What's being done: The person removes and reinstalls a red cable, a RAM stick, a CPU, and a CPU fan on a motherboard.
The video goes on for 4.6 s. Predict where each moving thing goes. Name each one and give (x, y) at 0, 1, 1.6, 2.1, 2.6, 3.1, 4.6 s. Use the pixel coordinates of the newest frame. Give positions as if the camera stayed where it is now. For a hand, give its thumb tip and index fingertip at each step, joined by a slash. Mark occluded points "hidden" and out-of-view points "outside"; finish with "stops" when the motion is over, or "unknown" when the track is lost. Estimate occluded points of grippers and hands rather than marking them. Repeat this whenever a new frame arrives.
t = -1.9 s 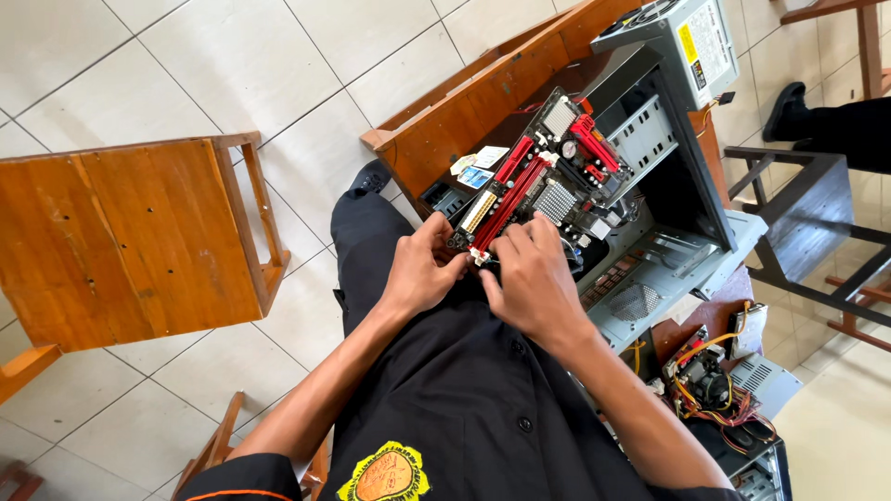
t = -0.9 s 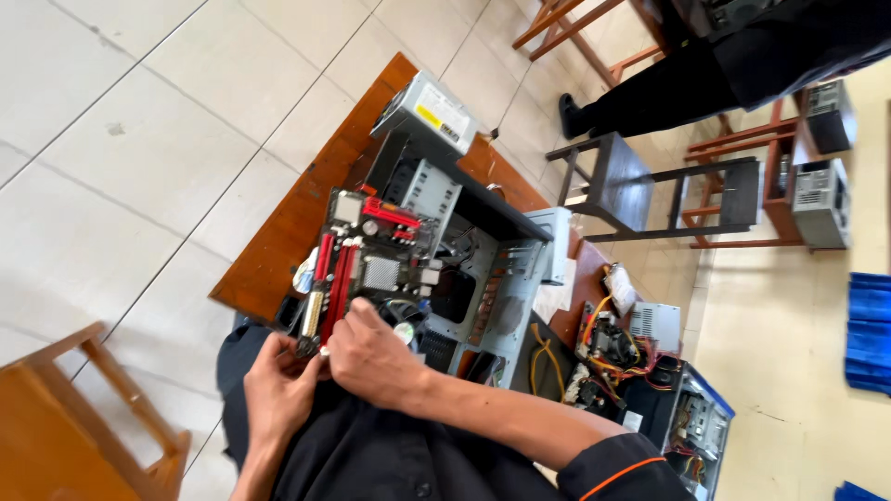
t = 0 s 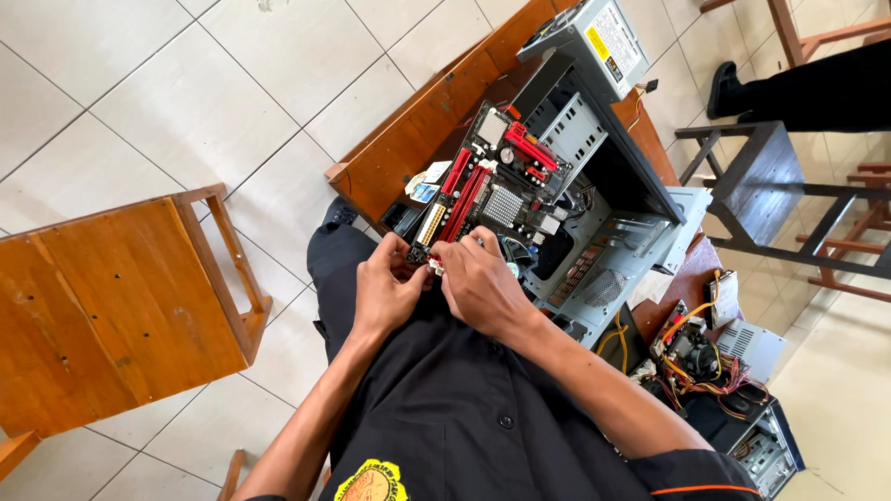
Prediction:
black CPU cooler fan: (511, 266) (508, 301) (494, 317) (492, 319) (502, 309) (503, 263) (504, 237)
left hand: (427, 268)/(411, 257) (430, 278)/(403, 234) (467, 260)/(456, 266) (462, 259)/(461, 266) (460, 275)/(470, 264) (446, 283)/(461, 256) (411, 265)/(414, 272)
right hand: (443, 267)/(434, 249) (502, 328)/(531, 257) (469, 340)/(530, 279) (467, 340)/(527, 284) (485, 333)/(539, 272) (495, 303)/(516, 224) (532, 248)/(480, 209)

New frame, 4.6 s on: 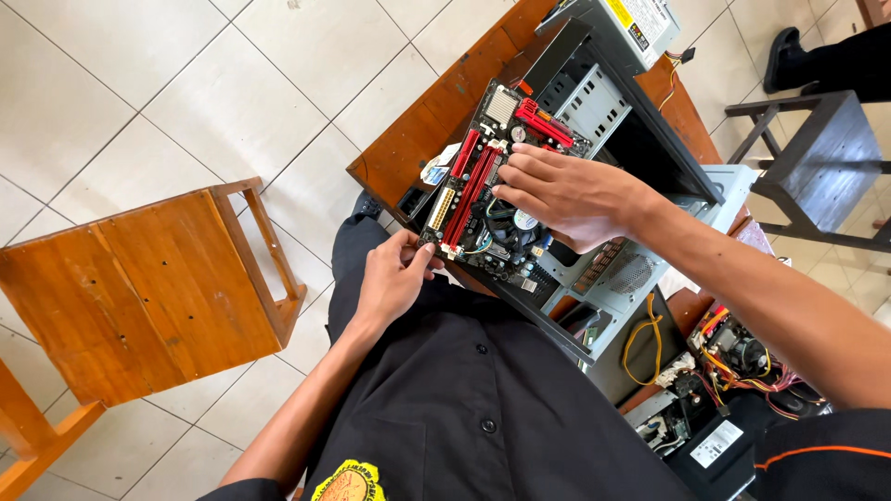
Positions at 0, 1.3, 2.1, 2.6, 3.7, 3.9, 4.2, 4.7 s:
black and red motherboard: (501, 188) (517, 181) stops
black CPU cooler fan: (523, 218) (531, 220) (532, 214) (534, 215) (544, 227) stops
left hand: (430, 249)/(432, 256) (440, 245)/(444, 263) (440, 241)/(445, 253) (445, 248)/(445, 262) (460, 253)/(420, 268) stops
right hand: (554, 230)/(498, 190) (462, 259)/(467, 246) (468, 251)/(469, 245) (474, 252)/(475, 258) (469, 250)/(464, 267) (469, 254)/(464, 268) (475, 255)/(470, 279) (472, 261)/(477, 247)

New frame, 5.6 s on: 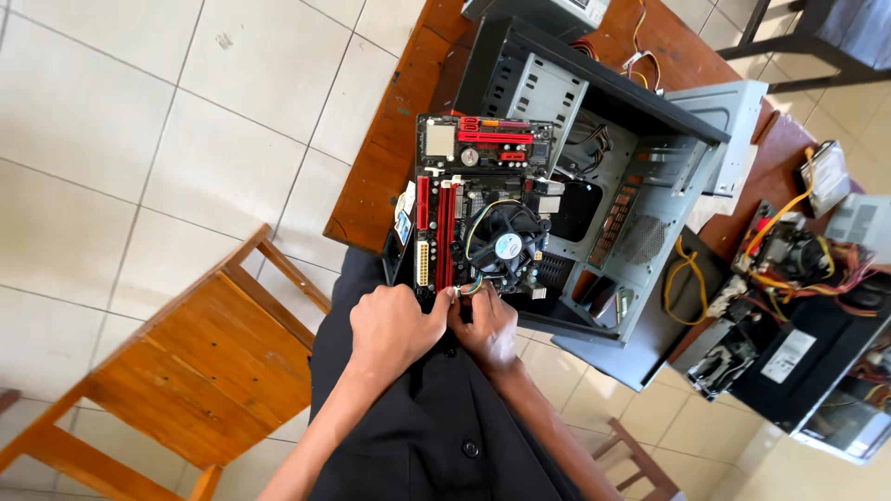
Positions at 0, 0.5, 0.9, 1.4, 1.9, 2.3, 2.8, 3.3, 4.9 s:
black and red motherboard: (483, 205) (477, 207) (473, 200) (472, 195) (485, 201) (493, 199) (494, 204) (499, 207) (518, 210)
black CPU cooler fan: (508, 245) (503, 245) (496, 240) (491, 238) (498, 241) (504, 243) (502, 245) (524, 245) (524, 245)
left hand: (441, 292)/(408, 329) (449, 301)/(453, 294) (462, 299)/(458, 293) (458, 293)/(451, 289) (474, 297)/(467, 294) (465, 297)/(466, 297) (482, 297)/(474, 298) (493, 300)/(479, 298) (440, 259)/(453, 217)
right hand: (455, 292)/(463, 297) (455, 298)/(462, 301) (485, 309)/(482, 286) (478, 312)/(477, 281) (483, 314)/(484, 295) (499, 313)/(492, 300) (499, 313)/(493, 303) (548, 331)/(550, 322) unknown

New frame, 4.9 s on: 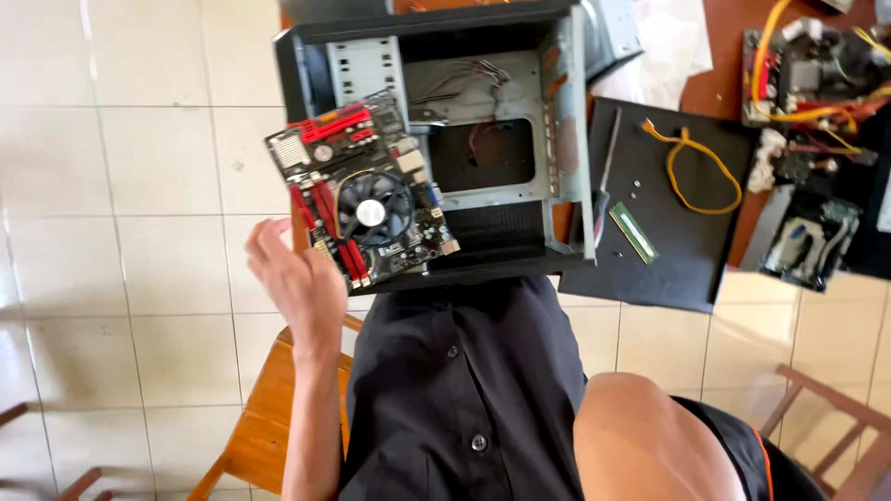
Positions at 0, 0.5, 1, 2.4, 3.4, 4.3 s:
black and red motherboard: (362, 191) (360, 206) (368, 199) (361, 201) (354, 203) (337, 207)
black CPU cooler fan: (370, 212) (370, 212) (397, 215) (394, 216) (379, 254) (398, 261)
left hand: (308, 262)/(292, 223) (318, 282)/(286, 257) (345, 279)/(316, 262) (355, 265)/(305, 230) (336, 259)/(285, 233) (329, 290)/(331, 269)

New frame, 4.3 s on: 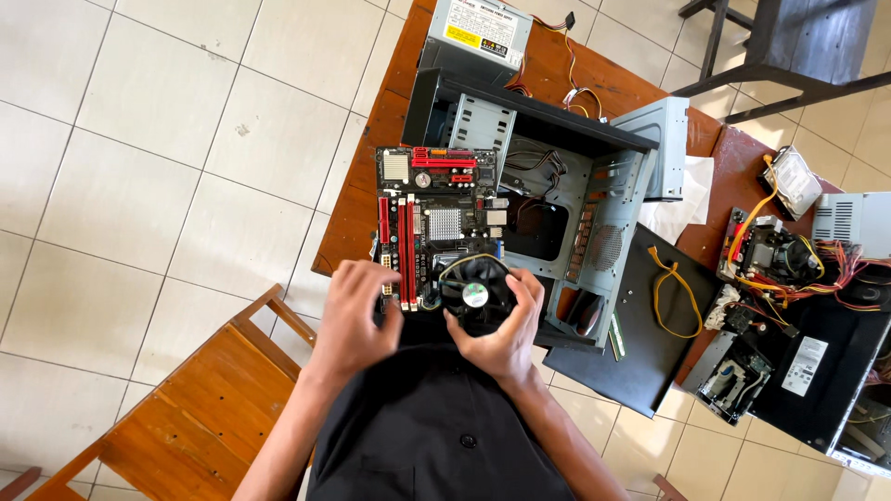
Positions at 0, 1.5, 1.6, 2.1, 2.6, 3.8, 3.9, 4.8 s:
black CPU cooler fan: (475, 294) (460, 256) (459, 255) (463, 248) stops
left hand: (392, 298)/(406, 279) (431, 306)/(413, 301) (425, 310)/(416, 296) (409, 300)/(411, 288) (404, 298)/(398, 299) (406, 297)/(406, 302) stops
right hand: (450, 303)/(509, 277) (440, 317)/(437, 306) (436, 312)/(434, 303) (421, 304)/(424, 302) (420, 302)/(429, 309) (417, 305)/(420, 311) (418, 304)/(423, 310) (418, 302)/(417, 315)

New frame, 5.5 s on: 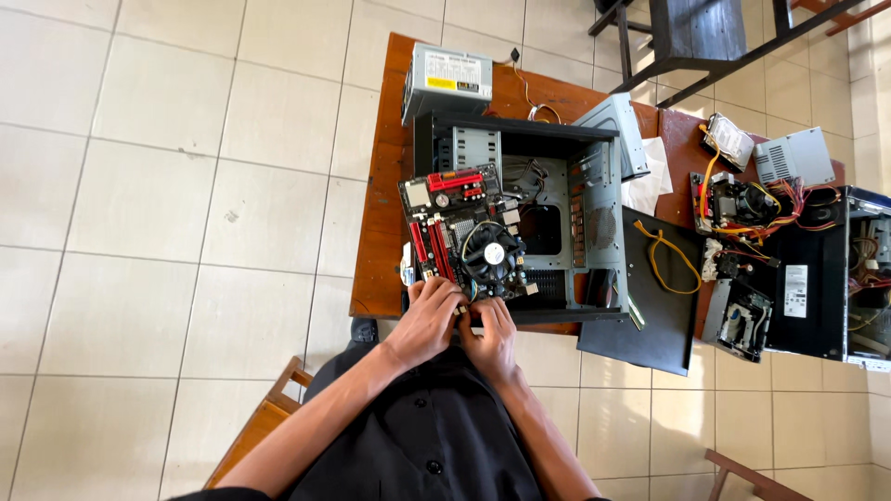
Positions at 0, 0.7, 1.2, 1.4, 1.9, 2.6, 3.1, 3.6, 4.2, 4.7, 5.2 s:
left hand: (460, 305)/(465, 310) (460, 304)/(469, 304) (456, 303)/(471, 305) (453, 303)/(468, 305) (458, 307)/(465, 303) (478, 303)/(469, 306) (471, 307)/(461, 309) stops
right hand: (469, 308)/(470, 316) (470, 306)/(469, 311) (468, 307)/(468, 313) (467, 306)/(466, 311) (467, 304)/(471, 300) (501, 308)/(502, 307) (506, 303)/(520, 259) (501, 303)/(520, 260) (502, 303)/(521, 264) stops

